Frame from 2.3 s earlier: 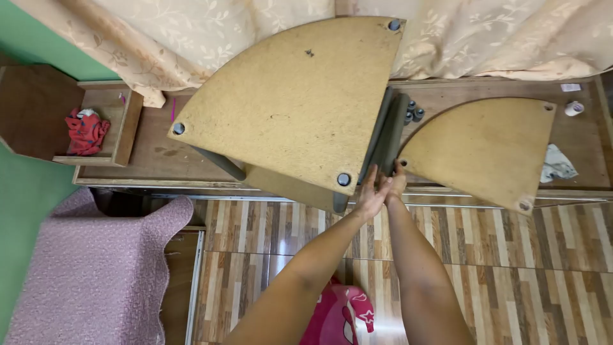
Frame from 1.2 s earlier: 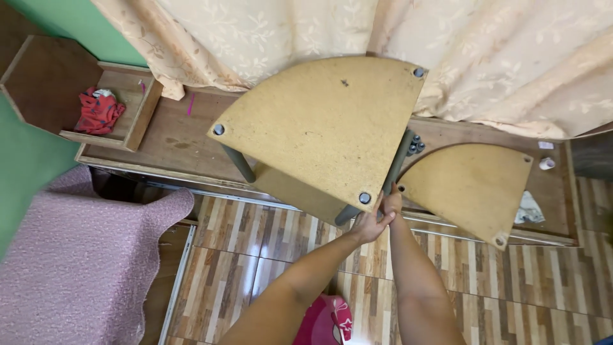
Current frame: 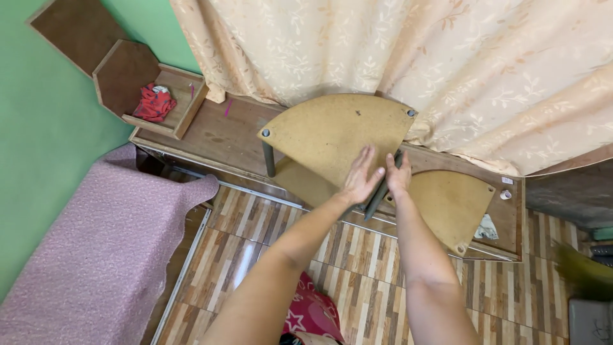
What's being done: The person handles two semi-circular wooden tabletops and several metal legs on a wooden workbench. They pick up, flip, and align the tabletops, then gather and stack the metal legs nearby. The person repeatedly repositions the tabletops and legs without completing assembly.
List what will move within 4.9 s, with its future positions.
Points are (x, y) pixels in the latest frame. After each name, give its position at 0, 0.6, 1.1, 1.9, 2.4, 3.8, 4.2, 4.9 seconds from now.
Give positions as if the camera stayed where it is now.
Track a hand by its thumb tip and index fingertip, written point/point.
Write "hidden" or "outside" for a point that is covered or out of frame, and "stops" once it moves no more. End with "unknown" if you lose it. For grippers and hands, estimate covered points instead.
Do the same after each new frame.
quarter-round wooden tabletop with dark mark: (343, 139) (343, 139) (341, 144) (342, 144) (340, 146) (346, 139) (354, 136) (398, 152)
left hand: (381, 171)/(370, 146) (321, 133)/(306, 113) (294, 120)/(284, 102) (286, 125)/(278, 110) (283, 115)/(275, 113) (280, 107)/(273, 105) (284, 104)/(277, 102) (327, 119)/(317, 117)
right hand: (389, 155)/(407, 152) (373, 148)/(392, 143) (367, 146)/(386, 141) (367, 151)/(387, 149) (370, 159)/(383, 166) (379, 157)/(390, 158) (390, 158)/(398, 157) (438, 181)/(449, 182)

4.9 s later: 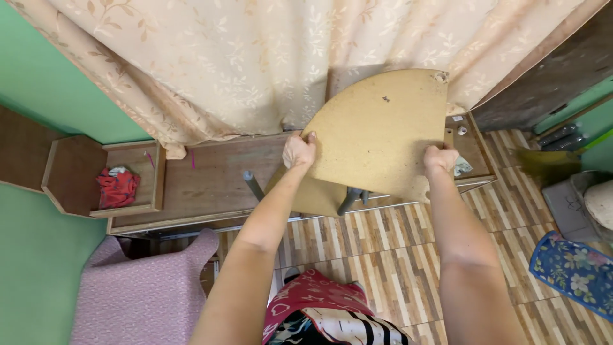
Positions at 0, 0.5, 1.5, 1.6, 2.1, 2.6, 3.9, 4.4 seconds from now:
quarter-round wooden tabletop with dark mark: (381, 134) (426, 141) (462, 150) (464, 152) (467, 147) (456, 148) (434, 164) (430, 166)
left hand: (314, 134)/(302, 135) (360, 141)/(349, 142) (400, 154)/(384, 156) (401, 156)/(384, 156) (406, 150)/(392, 150) (404, 150)/(390, 151) (391, 163)/(381, 162) (388, 167)/(379, 164)
right hand: (429, 148)/(437, 144) (472, 154)/(485, 152) (511, 163)/(520, 159) (513, 163)/(527, 160) (511, 162)/(519, 158) (497, 161)/(504, 156) (460, 181)/(468, 174) (456, 181)/(465, 175)

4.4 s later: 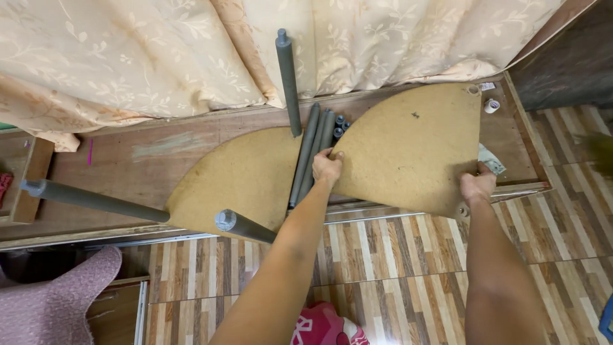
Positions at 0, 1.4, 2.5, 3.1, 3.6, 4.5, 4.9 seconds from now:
gray tubular leg: (249, 228) (249, 228) (249, 228) (237, 219) (227, 211) (222, 210) (193, 212)
left hand: (342, 154)/(331, 150) (345, 163)/(336, 154) (336, 152)/(307, 120) (253, 135)/(214, 101) (184, 158)/(147, 130) (179, 203)/(154, 177) (206, 229)/(188, 199)
right hand: (462, 174)/(478, 163) (442, 177)/(461, 163) (381, 166)/(411, 137) (314, 174)/(332, 138) (233, 211)/(244, 172) (228, 209)/(225, 190) (202, 207)/(200, 189)

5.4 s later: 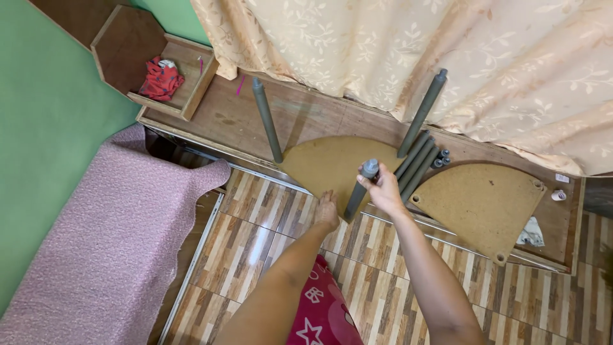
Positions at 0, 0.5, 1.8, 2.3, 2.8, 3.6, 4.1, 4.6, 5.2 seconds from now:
quarter-round wooden tabletop with legs: (340, 171) (325, 175) (329, 177) (327, 176) (323, 175) (324, 177) (322, 178) (324, 173) (323, 165)
gray tubular leg: (360, 190) (347, 177) (335, 137) (338, 134) (340, 130) (339, 131) (340, 124) (341, 114) (344, 101)
left hand: (333, 213)/(336, 193) (337, 222)/(332, 202) (330, 198)/(322, 190) (332, 194)/(324, 187) (315, 197)/(303, 181) (308, 191)/(310, 193) (315, 186)/(317, 191) (318, 179)/(321, 182) (322, 163)/(323, 171)
right hand: (359, 178)/(364, 168) (349, 152)/(354, 147) (329, 213)/(330, 199) (336, 180)/(342, 162) (329, 145)/(336, 144) (323, 203)/(324, 184) (325, 158)/(332, 157) (327, 144)/(332, 143) (328, 140)/(334, 135)

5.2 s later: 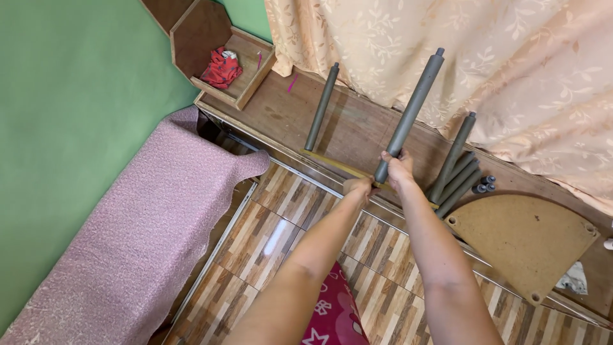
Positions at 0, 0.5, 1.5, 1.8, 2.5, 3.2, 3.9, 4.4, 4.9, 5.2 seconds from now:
left hand: (373, 175)/(373, 182) (377, 170)/(373, 177) (376, 176)/(375, 182) (377, 178)/(375, 183) (377, 177)/(375, 183) (376, 177)/(375, 181) (377, 179)/(375, 183) (375, 180)/(373, 184) (377, 179)/(375, 184) (375, 181)/(351, 173)

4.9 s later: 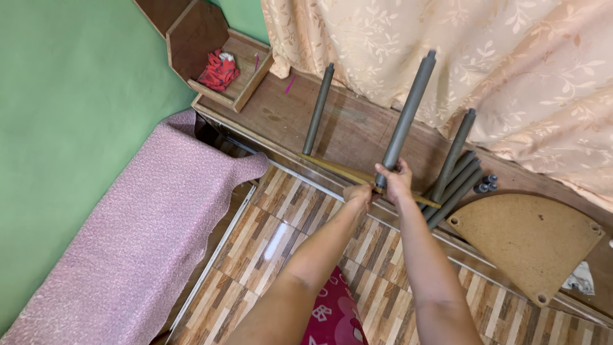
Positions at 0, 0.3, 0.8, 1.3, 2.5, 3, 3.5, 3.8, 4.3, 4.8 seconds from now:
quarter-round wooden tabletop with legs: (366, 179) (364, 179) (369, 173) (370, 166) (367, 172) (370, 172) stops
gray tubular leg: (406, 119) (406, 120) (419, 115) (423, 109) (416, 108) (420, 109) (424, 107) (426, 108) (419, 108) (425, 107)
left hand: (373, 182)/(372, 186) (371, 184)/(348, 176) (374, 178)/(375, 174) (380, 168)/(382, 165) (374, 173)/(379, 172) (374, 173)/(377, 172) (378, 172)/(380, 171) (381, 175)/(383, 172) stops
right hand: (379, 164)/(389, 156) (380, 162)/(387, 158) (388, 152)/(393, 149) (396, 148)/(397, 144) (389, 155)/(390, 151) (389, 154)/(392, 149) (393, 154)/(400, 146) stops

